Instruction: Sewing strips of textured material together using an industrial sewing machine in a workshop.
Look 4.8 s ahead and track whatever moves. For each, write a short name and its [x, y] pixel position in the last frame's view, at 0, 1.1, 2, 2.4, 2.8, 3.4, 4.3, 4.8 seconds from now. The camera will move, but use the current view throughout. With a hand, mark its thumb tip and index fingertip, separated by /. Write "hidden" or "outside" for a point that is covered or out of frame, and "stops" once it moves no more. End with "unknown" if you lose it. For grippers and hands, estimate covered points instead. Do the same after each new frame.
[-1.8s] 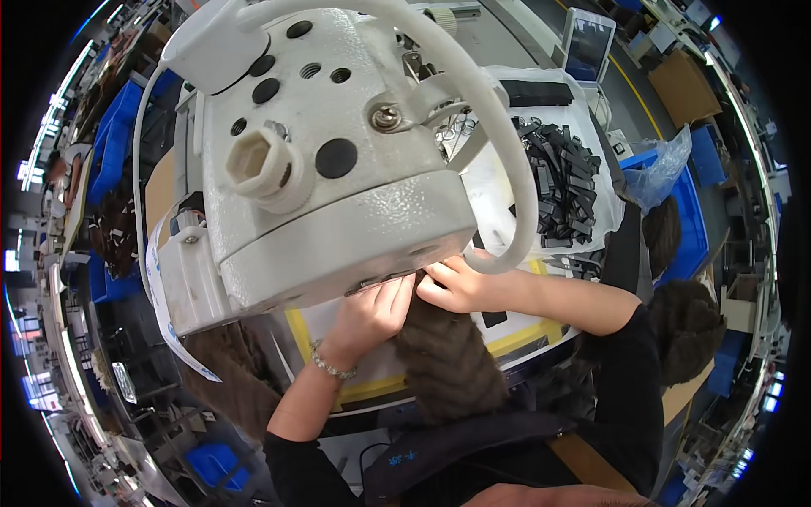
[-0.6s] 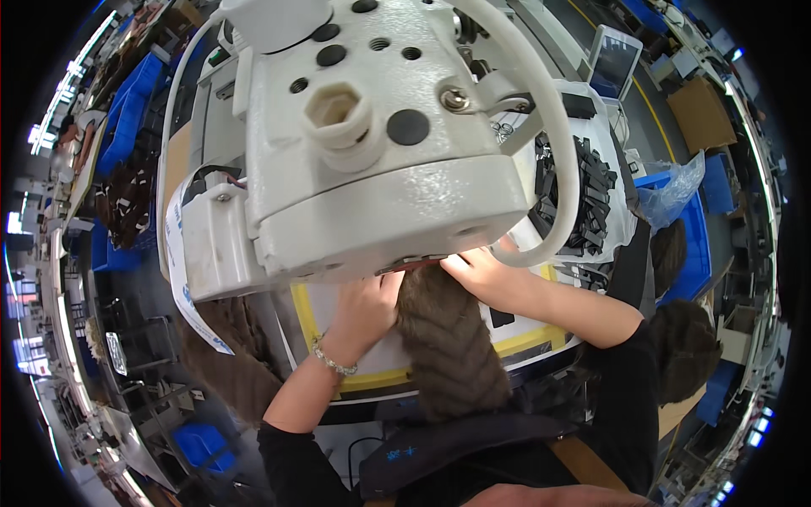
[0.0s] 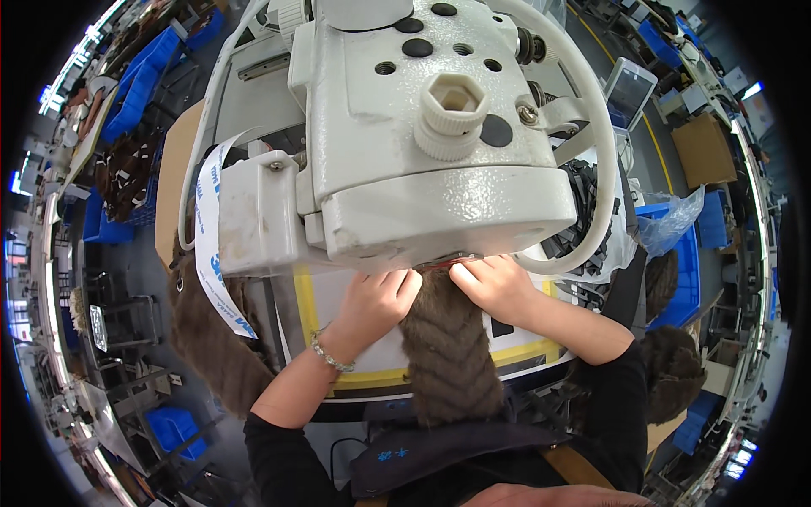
left hand: [406, 280]/[408, 281] [407, 278]/[408, 283] [406, 278]/[410, 273] [406, 278]/[413, 266] [404, 280]/[414, 262] [397, 280]/[408, 265] [397, 279]/[404, 268] [396, 280]/[402, 270]
right hand: [471, 280]/[466, 274] [477, 276]/[469, 267] [475, 276]/[469, 266] [473, 276]/[466, 265] [475, 275]/[464, 264] [466, 272]/[459, 266] [463, 262]/[456, 262] [464, 266]/[459, 265]

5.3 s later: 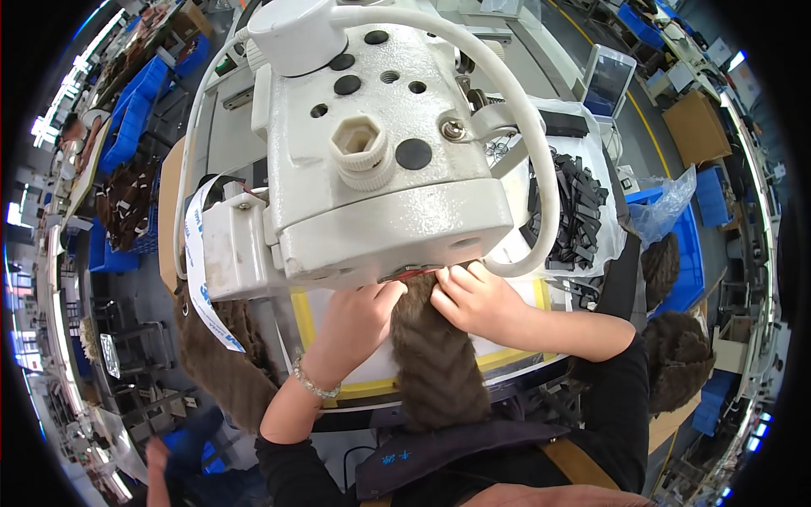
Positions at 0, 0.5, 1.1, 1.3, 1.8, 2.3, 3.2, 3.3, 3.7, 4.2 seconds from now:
brown fur strip: [436, 352] [445, 371] [452, 370] [458, 370] [454, 368] [423, 369] [415, 386] [417, 388] [427, 383] [444, 379]
left hand: [387, 306]/[397, 292] [428, 291]/[440, 268] [417, 290]/[433, 272] [417, 291]/[433, 271] [413, 308]/[428, 285] [412, 326]/[420, 302] [438, 341]/[443, 325] [438, 342]/[445, 328] [429, 343]/[440, 330] [427, 343]/[436, 330]
right hand: [454, 304]/[447, 290] [448, 329]/[440, 304] [446, 328]/[434, 301] [451, 326]/[438, 298] [446, 327]/[445, 313] [447, 316]/[436, 308] [437, 299]/[407, 283] [437, 301]/[406, 285] [460, 303]/[432, 287] [583, 208]/[583, 196]

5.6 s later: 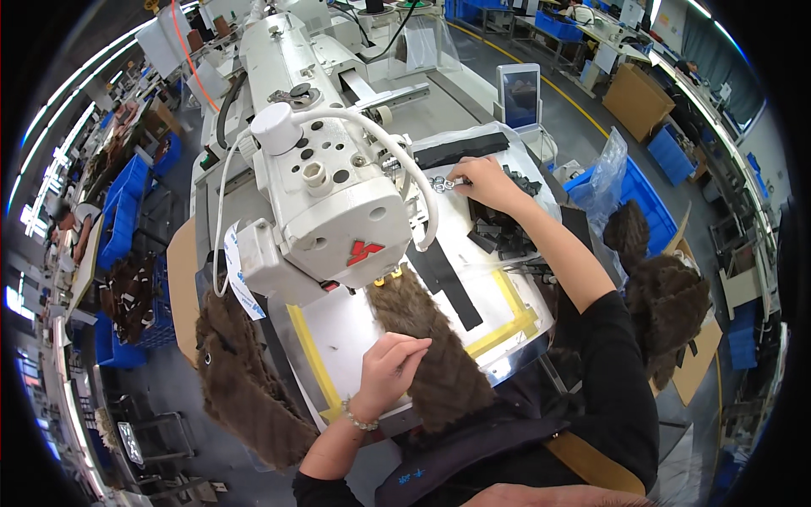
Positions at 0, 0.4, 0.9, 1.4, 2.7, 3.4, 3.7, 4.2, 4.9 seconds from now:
brown fur strip: [433, 347] [433, 347] [433, 347] [433, 347] [433, 347] [412, 351] stops
small black tab: [459, 181] [444, 241] [416, 347] [415, 339] [398, 326] [396, 288] [395, 286] [401, 285] hidden
metal D-ring: hidden hidden [430, 335] [411, 329] [399, 331] hidden hidden hidden hidden
left hand: [423, 350]/[424, 341] [423, 350]/[427, 344] [400, 356]/[400, 356] [412, 357]/[415, 353] [402, 346]/[403, 345] [392, 327]/[379, 295] [399, 310]/[374, 275] [401, 307]/[386, 279] [395, 312]/[386, 285]
right hand: [456, 192]/[451, 186] [452, 183]/[450, 181] [433, 335]/[436, 331] [417, 333]/[421, 329] [417, 333]/[410, 332] [404, 293]/[398, 287] [407, 295]/[402, 289] [414, 294]/[409, 286] [405, 281]/[398, 273]

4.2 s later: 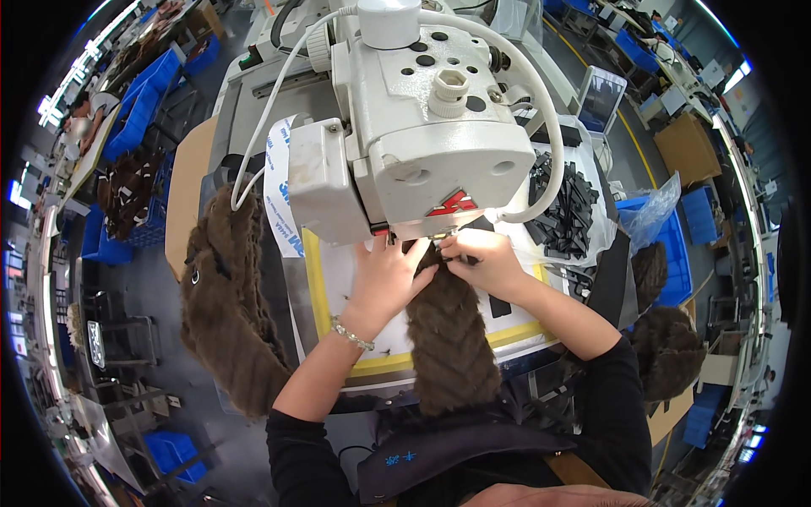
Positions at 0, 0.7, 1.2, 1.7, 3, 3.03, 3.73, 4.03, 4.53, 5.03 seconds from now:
right hand: [450, 261]/[449, 251] [445, 244]/[440, 233] [443, 248]/[439, 238] [444, 259]/[441, 251] [440, 245]/[438, 237] [441, 245]/[438, 236] [436, 245]/[436, 235] [443, 273]/[436, 249] [447, 285]/[435, 246] [448, 263]/[436, 238]

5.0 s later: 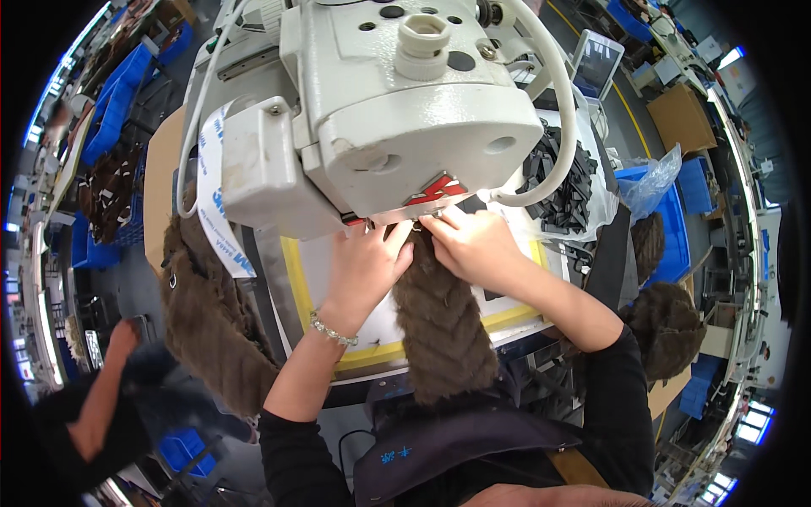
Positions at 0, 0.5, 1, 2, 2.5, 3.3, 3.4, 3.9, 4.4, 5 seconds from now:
brown fur strip: [441, 322] [442, 314] [441, 310] [444, 314] [443, 316] [441, 316] [442, 315] [438, 307] [451, 331] [455, 358]
metal D-ring: [417, 226] [420, 226] hidden hidden hidden hidden hidden [419, 225] [455, 281] [455, 339]
black fabric strip: hidden hidden hidden hidden hidden hidden hidden hidden [416, 244] [435, 263]
left hand: [405, 241]/[403, 219] [413, 238]/[405, 221] [408, 243]/[412, 224] [414, 243]/[412, 228] [404, 244]/[407, 237] [402, 250]/[408, 223] [404, 251]/[410, 224] [395, 308]/[371, 259] [447, 371]/[422, 302] [451, 350]/[431, 296]
right hand: [438, 242]/[423, 215] [442, 229]/[432, 222] [445, 223]/[435, 217] [445, 218]/[435, 213] [443, 227]/[433, 215] [440, 238]/[447, 229] [442, 236]/[453, 230] [507, 314]/[480, 270] [481, 331]/[459, 307] [462, 332]/[468, 324]

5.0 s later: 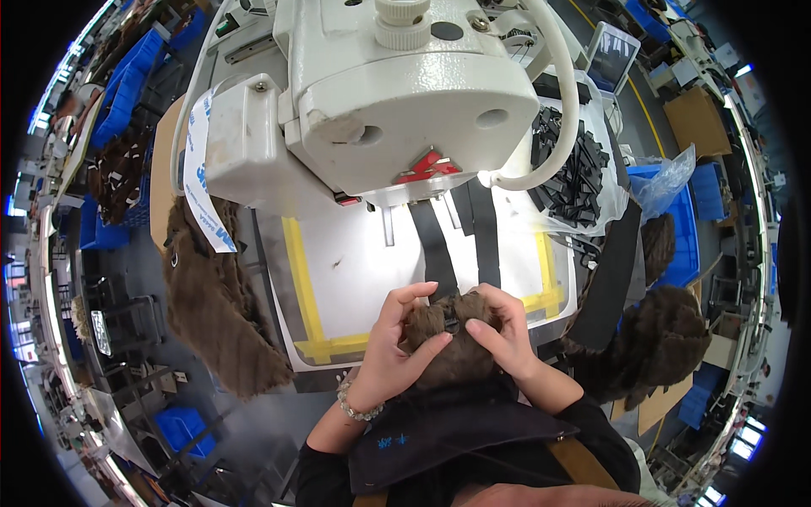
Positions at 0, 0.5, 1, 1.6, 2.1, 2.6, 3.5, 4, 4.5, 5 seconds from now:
brown fur strip: [451, 347] [448, 354] [448, 349] [452, 356] [462, 355] [504, 384] [670, 345] hidden hidden hidden
black fabric strip: [435, 250] [426, 254] [424, 253] [436, 264] [416, 341] [463, 332] hidden hidden hidden hidden
black fabric strip: [487, 238] [487, 238] [487, 238] [487, 238] [487, 238] [487, 238] [487, 238] [489, 226] [480, 218] [479, 216]
left hand: [448, 339]/[430, 283] [428, 315]/[423, 278] [427, 308]/[422, 278] [435, 313]/[421, 275] [438, 381]/[388, 347] [482, 381]/[435, 264] [475, 384]/[506, 339] [477, 294]/[489, 281] [467, 252]/[473, 218] [473, 253]/[470, 224]
right hand: [459, 322]/[467, 314] [451, 314]/[454, 317] [453, 305]/[447, 312] [448, 331]/[455, 318] [477, 338]/[485, 342] [503, 381]/[511, 353] [707, 343]/[713, 351] [663, 288]/[688, 264] [482, 259]/[483, 238] [484, 257]/[486, 251]

